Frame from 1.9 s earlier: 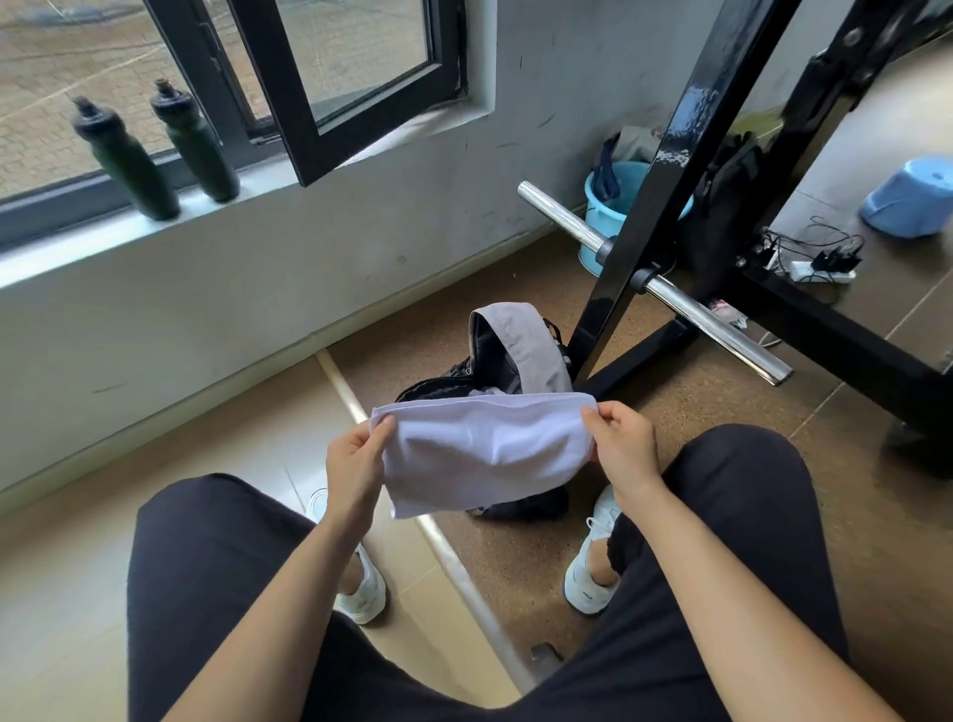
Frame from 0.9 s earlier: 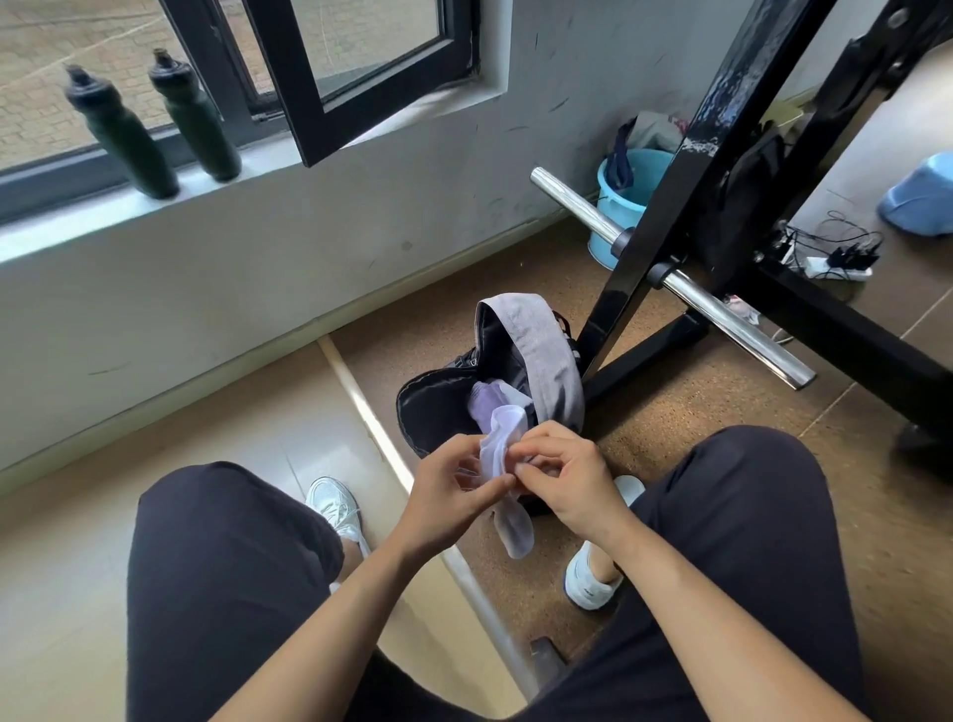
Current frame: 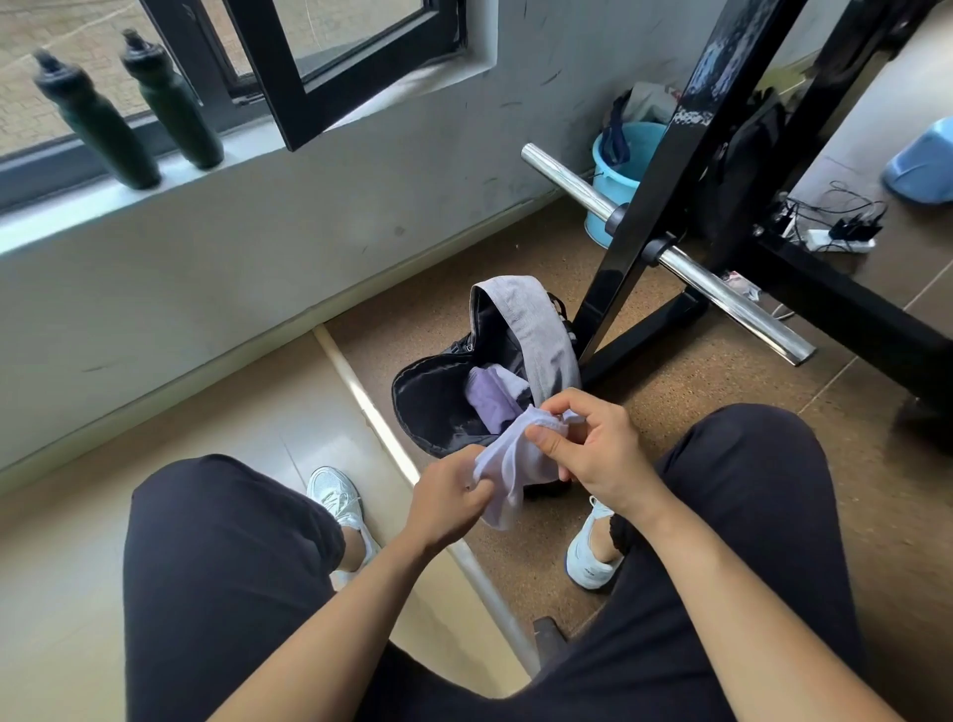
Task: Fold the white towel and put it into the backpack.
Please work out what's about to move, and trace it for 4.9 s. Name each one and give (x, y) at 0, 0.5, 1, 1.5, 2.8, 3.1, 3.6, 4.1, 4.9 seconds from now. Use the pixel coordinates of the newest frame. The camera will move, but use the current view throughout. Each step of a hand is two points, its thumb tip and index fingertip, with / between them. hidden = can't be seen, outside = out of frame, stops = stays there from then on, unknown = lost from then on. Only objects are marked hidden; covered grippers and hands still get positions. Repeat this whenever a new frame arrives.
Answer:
white towel: (514, 463) (536, 439) (523, 438) (526, 447) (513, 453) (505, 429) (503, 438) (522, 443) (514, 446)
left hand: (487, 482)/(494, 480) (458, 512)/(481, 505) (422, 438)/(433, 456) (437, 434)/(442, 443) (477, 443)/(497, 415) (476, 424)/(489, 430) (485, 453)/(460, 403) (489, 464)/(516, 429) (499, 441)/(480, 411)
right hand: (529, 430)/(540, 425) (590, 384)/(593, 376) (629, 356)/(639, 375) (625, 369)/(632, 392) (514, 413)/(522, 405) (537, 395)/(523, 388) (522, 419)/(529, 418) (519, 399)/(506, 420) (524, 395)/(516, 405)

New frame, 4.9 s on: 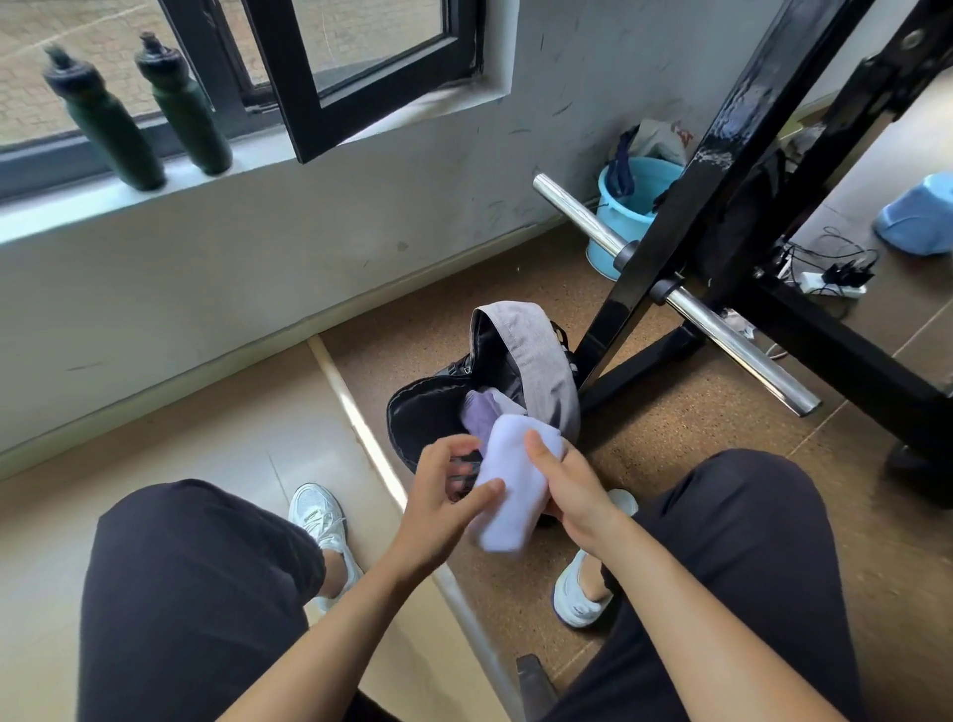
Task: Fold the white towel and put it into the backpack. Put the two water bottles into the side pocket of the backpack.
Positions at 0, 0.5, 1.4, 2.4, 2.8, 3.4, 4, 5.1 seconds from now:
white towel: (514, 482) (479, 480) (504, 401) (499, 386) stops
green water bottle with black cap: (186, 107) (186, 107) (186, 107) (186, 107) (186, 107) (186, 107) (184, 108) (298, 235)
green water bottle with black cap: (107, 122) (107, 122) (107, 122) (107, 122) (107, 122) (107, 122) (107, 122) (226, 237)
left hand: (501, 480)/(482, 446) (500, 484)/(492, 454) (525, 407)/(510, 388) (464, 394)/(465, 397) (350, 306)/(361, 311) (172, 287)/(182, 282) (187, 262)/(190, 254) (238, 229)/(220, 213)
right hand: (528, 431)/(517, 439) (517, 434)/(525, 441) (543, 421)/(556, 400) (511, 397)/(521, 384) (409, 367)/(405, 368) (162, 174)/(198, 166) (137, 99)/(186, 89) (263, 237)/(273, 201)

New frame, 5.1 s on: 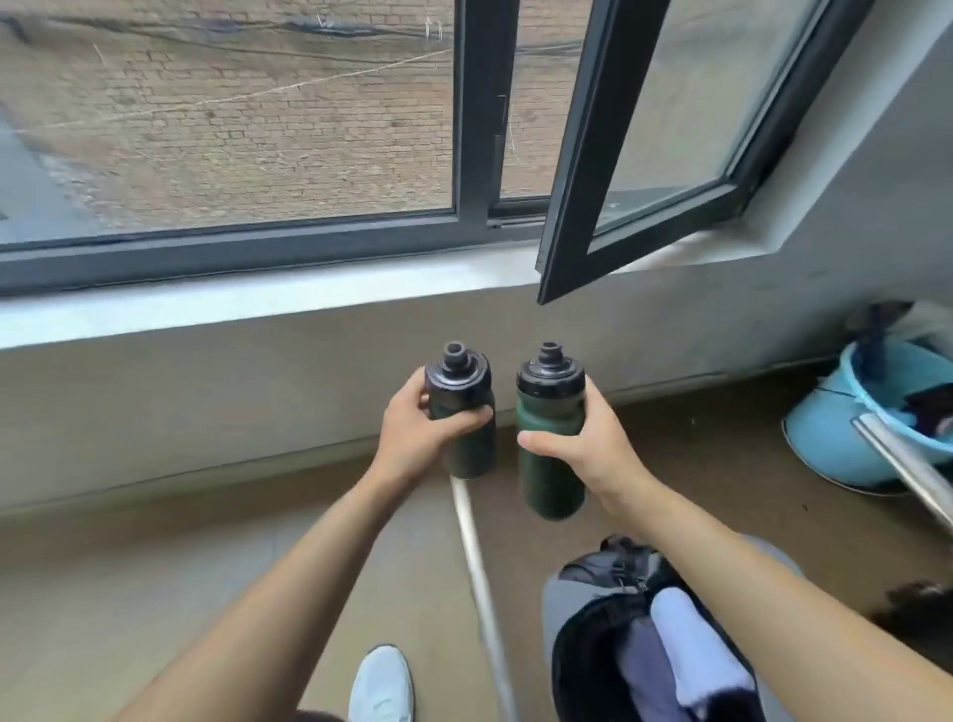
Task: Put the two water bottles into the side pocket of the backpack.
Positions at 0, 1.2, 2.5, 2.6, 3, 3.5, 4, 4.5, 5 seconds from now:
gray and black backpack: (655, 637) (655, 637) (661, 629) (660, 621) (640, 597) (642, 602) (645, 612) (647, 613) (672, 638)
green water bottle with black cap: (551, 436) outside outside outside outside outside outside outside outside
green water bottle with black cap: (462, 412) outside outside stops
left hand: (487, 419)/(466, 384) outside outside outside outside outside outside outside outside/(726, 694)
right hand: (517, 442)/(535, 389) outside outside outside outside outside outside outside outside

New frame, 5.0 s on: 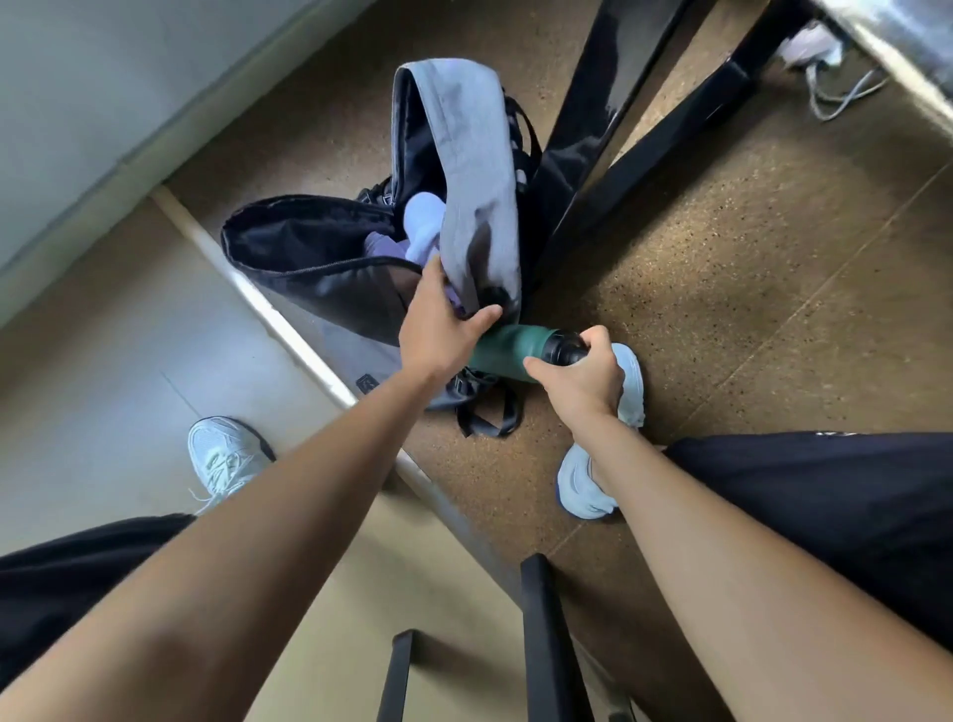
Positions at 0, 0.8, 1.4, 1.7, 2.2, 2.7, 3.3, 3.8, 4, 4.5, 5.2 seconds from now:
gray and black backpack: (417, 256) (347, 250) (354, 255) (401, 238) (401, 238) (374, 232) (382, 235) (403, 233) (407, 235) stops
green water bottle with black cap: (524, 351) (485, 347) (454, 332) (484, 310) (430, 280) (363, 276) (411, 284) (456, 306) (448, 313) (434, 311) (462, 304)
left hand: (493, 306)/(456, 274) (357, 276)/(362, 289) (376, 304)/(380, 300) (459, 353)/(441, 294) (440, 275)/(431, 260) (335, 249)/(354, 251) (419, 289)/(345, 200) (471, 296)/(449, 239) (458, 282)/(432, 266) (439, 277)/(405, 274) (481, 307)/(462, 249)
right hand: (526, 359)/(571, 347) (482, 334)/(532, 324) (420, 334)/(451, 279) (454, 302)/(492, 245) (535, 299)/(529, 296) (450, 355)/(456, 353) (449, 370)/(460, 334) (453, 369)/(471, 334) (464, 386)/(475, 373) (473, 377)/(476, 371) (476, 353)/(470, 347)

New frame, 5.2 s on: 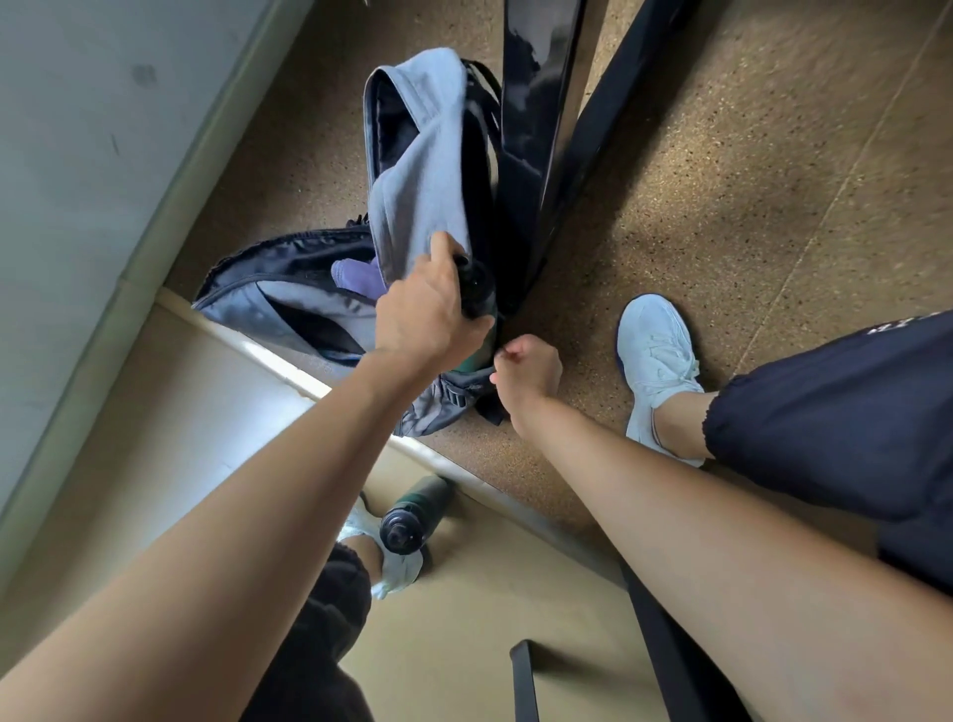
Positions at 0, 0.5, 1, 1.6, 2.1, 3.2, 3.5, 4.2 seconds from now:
gray and black backpack: (396, 260) (397, 254) (383, 262) (392, 275) (334, 285) (309, 335) (315, 344) (310, 322)
green water bottle with black cap: (471, 313) (452, 312) (430, 331) (444, 343) (429, 359) (482, 333) (490, 339) (458, 367)
left hand: (489, 312)/(451, 260) (449, 322)/(422, 260) (446, 324)/(418, 264) (404, 220)/(383, 267) (354, 221)/(364, 241) (351, 277)/(377, 274) (360, 294)/(386, 292) (331, 263)/(340, 272)
right hand: (501, 356)/(493, 353) (508, 340)/(501, 335) (482, 361)/(478, 366) (491, 374)/(490, 377) (450, 395)/(431, 298) (459, 361)/(504, 300) (466, 372)/(516, 313) (483, 376)/(463, 297)

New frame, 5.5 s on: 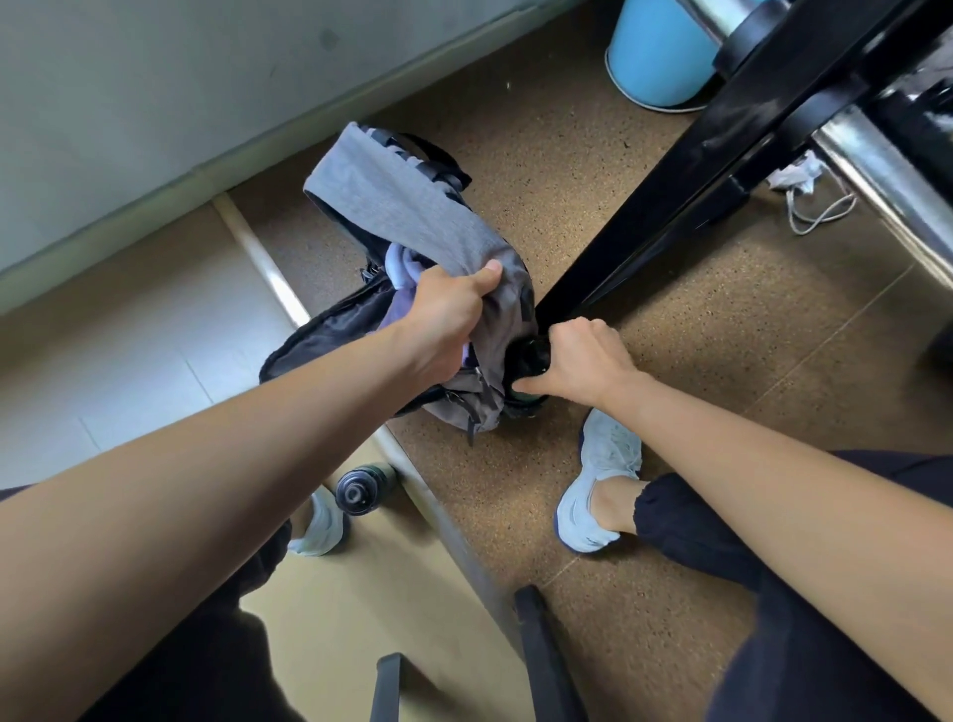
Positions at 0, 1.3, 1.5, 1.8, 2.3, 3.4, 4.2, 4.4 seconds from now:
gray and black backpack: (429, 286) (438, 280) (439, 278) (434, 269) (417, 269) (391, 275) (399, 268) (397, 270)
green water bottle with black cap: (527, 368) (536, 359) (533, 359) (532, 326) (532, 326) (532, 326) (505, 319) (501, 315)
left hand: (496, 265)/(499, 271) (494, 266)/(496, 270) (499, 265)/(498, 277) (477, 238)/(474, 243) (403, 208)/(403, 217) (361, 223)/(353, 233) (380, 208)/(377, 222) (382, 213)/(379, 223)
right hand: (516, 385)/(559, 358) (488, 376)/(526, 361) (486, 367)/(526, 358) (536, 379)/(530, 377) (501, 369)/(503, 371) (480, 343)/(494, 360) (478, 370)/(480, 325) (450, 356)/(473, 320)

